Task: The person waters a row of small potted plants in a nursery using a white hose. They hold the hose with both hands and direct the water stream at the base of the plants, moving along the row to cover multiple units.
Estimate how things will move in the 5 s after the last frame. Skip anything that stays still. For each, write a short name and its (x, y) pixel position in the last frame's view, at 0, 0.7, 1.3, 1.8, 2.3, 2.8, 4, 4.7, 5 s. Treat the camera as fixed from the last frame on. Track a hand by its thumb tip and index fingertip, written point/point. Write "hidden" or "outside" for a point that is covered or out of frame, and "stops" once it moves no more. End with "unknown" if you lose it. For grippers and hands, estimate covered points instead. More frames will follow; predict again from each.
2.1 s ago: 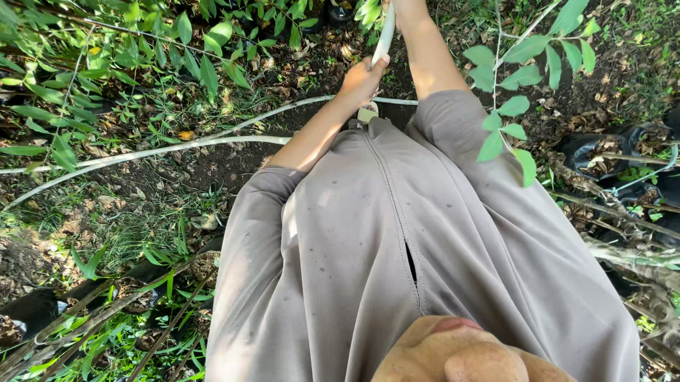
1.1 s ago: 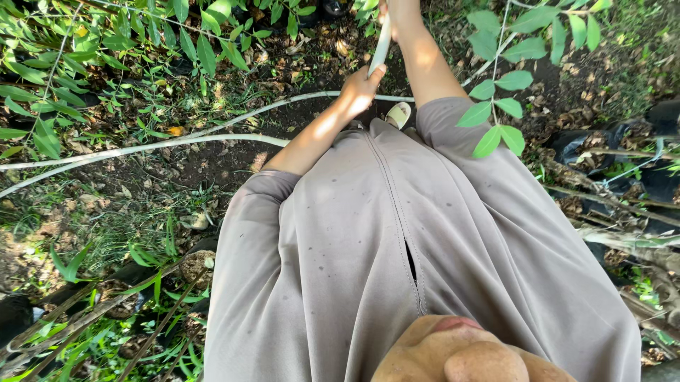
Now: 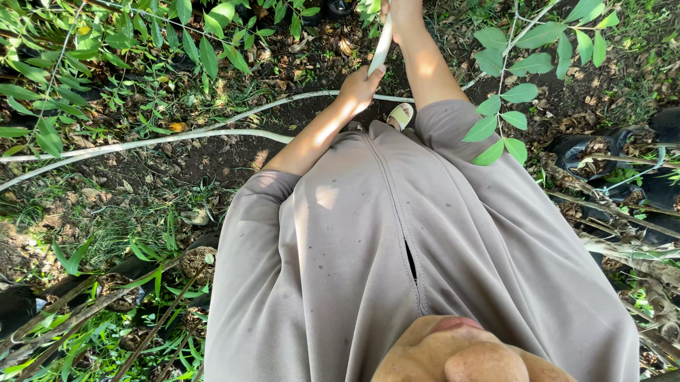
white garden hose: (381, 51) (382, 52) (383, 55) (382, 57) (380, 55) (381, 56) (385, 62) stops
left hand: (383, 67)/(375, 80) (384, 68)/(375, 83) (384, 71)/(377, 86) (381, 75)/(378, 83) (381, 71)/(376, 84) (383, 72)/(377, 85) (383, 77)/(376, 93) stops
right hand: outside outside outside outside/(386, 6) outside outside outside/(402, 6) (409, 5)/(402, 10) (405, 5)/(399, 9)

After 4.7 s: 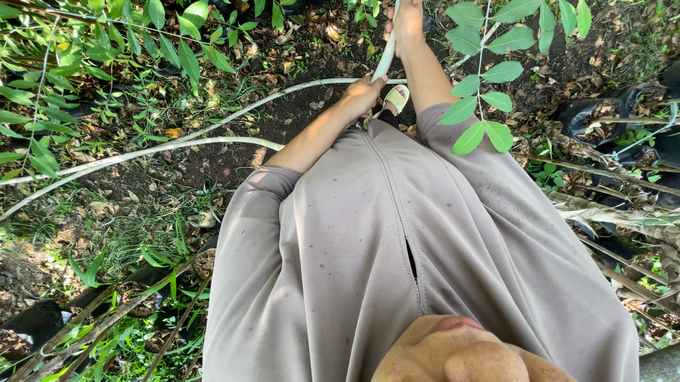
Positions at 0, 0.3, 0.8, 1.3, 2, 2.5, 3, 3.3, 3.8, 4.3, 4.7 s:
white garden hose: (386, 59) (384, 60) (386, 65) (385, 65) (382, 65) (379, 64) (379, 65) (377, 68) (380, 72) stops
left hand: (384, 76)/(376, 93) (384, 76)/(376, 90) (384, 81)/(375, 100) (384, 81)/(375, 99) (383, 80)/(374, 99) (380, 80)/(373, 99) (380, 82)/(372, 100) (379, 83)/(370, 102) (380, 88)/(372, 107) stops
right hand: outside outside (406, 1)/(401, 2) (405, 1)/(400, 3) (398, 0)/(393, 3) (392, 0)/(387, 2) (391, 4)/(386, 6) (388, 8)/(384, 9) (391, 17)/(387, 17) stops

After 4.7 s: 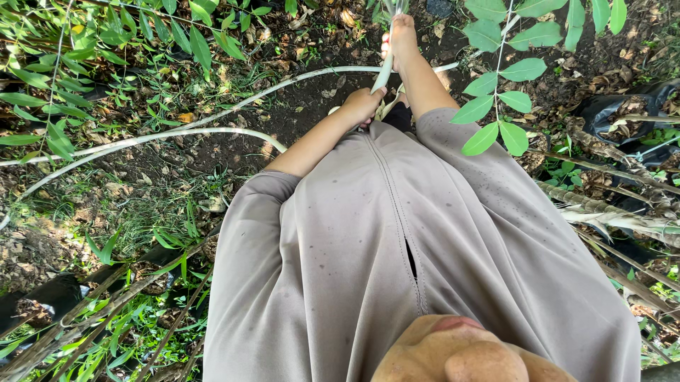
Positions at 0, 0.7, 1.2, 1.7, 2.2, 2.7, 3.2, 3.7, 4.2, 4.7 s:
white garden hose: (385, 73) (388, 73) (400, 74) (409, 71) (418, 68) (449, 79) (475, 74) (416, 51) (413, 51) (410, 43)
left hand: (384, 88)/(375, 105) (385, 88)/(374, 106) (396, 91)/(387, 105) (412, 98)/(404, 113) (407, 85)/(405, 97) (441, 103)/(432, 111) (478, 90)/(463, 102) (425, 71)/(417, 87) (421, 71)/(415, 86) (413, 64)/(409, 77)
right hand: (399, 16)/(393, 17) (407, 20)/(403, 19) (419, 18)/(415, 16) (416, 21)/(413, 21) (417, 3)/(413, 3) (463, 14)/(457, 16) (488, 10)/(478, 20) outside outside outside

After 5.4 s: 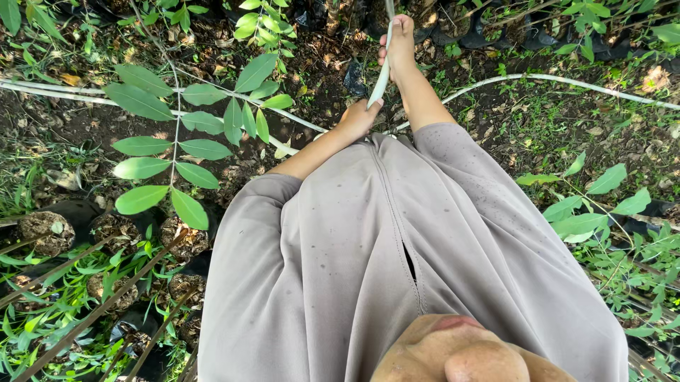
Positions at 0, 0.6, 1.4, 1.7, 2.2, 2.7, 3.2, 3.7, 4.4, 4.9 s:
white garden hose: (380, 84) (377, 90) (382, 89) (384, 86) (388, 82) (389, 79) (388, 77) (389, 75) (390, 73) (398, 54)
left hand: (381, 100)/(372, 115) (377, 105)/(368, 122) (380, 106)/(373, 119) (382, 103)/(376, 116) (386, 99)/(379, 112) (386, 98)/(376, 110) (388, 94)/(378, 106) (388, 94)/(380, 103) (390, 91)/(380, 101) (397, 75)/(388, 82)
right hand: (397, 21)/(392, 20) (390, 32)/(384, 33) (396, 28)/(391, 27) (402, 22)/(397, 18) (408, 11)/(402, 7) (412, 8)/(407, 5) (414, 2)/outside (414, 2)/outside outside/(406, 3) outside

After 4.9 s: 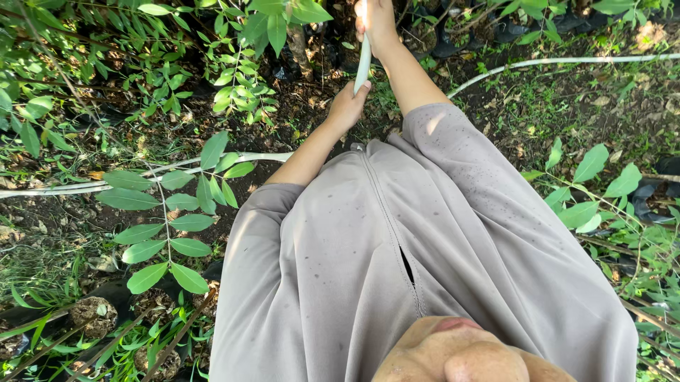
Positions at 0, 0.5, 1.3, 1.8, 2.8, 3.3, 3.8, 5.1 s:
white garden hose: (363, 66) (365, 58) (362, 49) (359, 46) (356, 42) (356, 43) stops
left hand: (367, 83)/(363, 93) (369, 75)/(363, 87) (366, 66)/(357, 80) (362, 62)/(357, 75) (360, 58)/(354, 70) (359, 60)/(354, 73) (358, 62)/(353, 73) (359, 66)/(355, 78)
right hand: outside/(362, 3) outside outside outside outside outside outside outside

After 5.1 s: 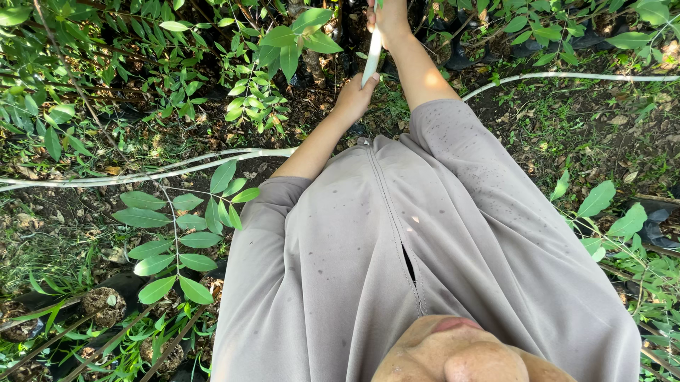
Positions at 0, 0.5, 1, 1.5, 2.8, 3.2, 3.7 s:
white garden hose: (373, 57) (373, 55) (372, 58) (372, 62) (378, 74) (387, 75) (387, 83)
left hand: (376, 75)/(371, 86) (377, 72)/(372, 83) (375, 75)/(370, 87) (375, 79)/(369, 90) (382, 90)/(377, 101) (391, 91)/(384, 103) (389, 98)/(384, 106)
right hand: outside outside outside/(369, 3) outside/(372, 3) (389, 1)/(380, 10) (399, 2)/(389, 15) (397, 12)/(390, 20)

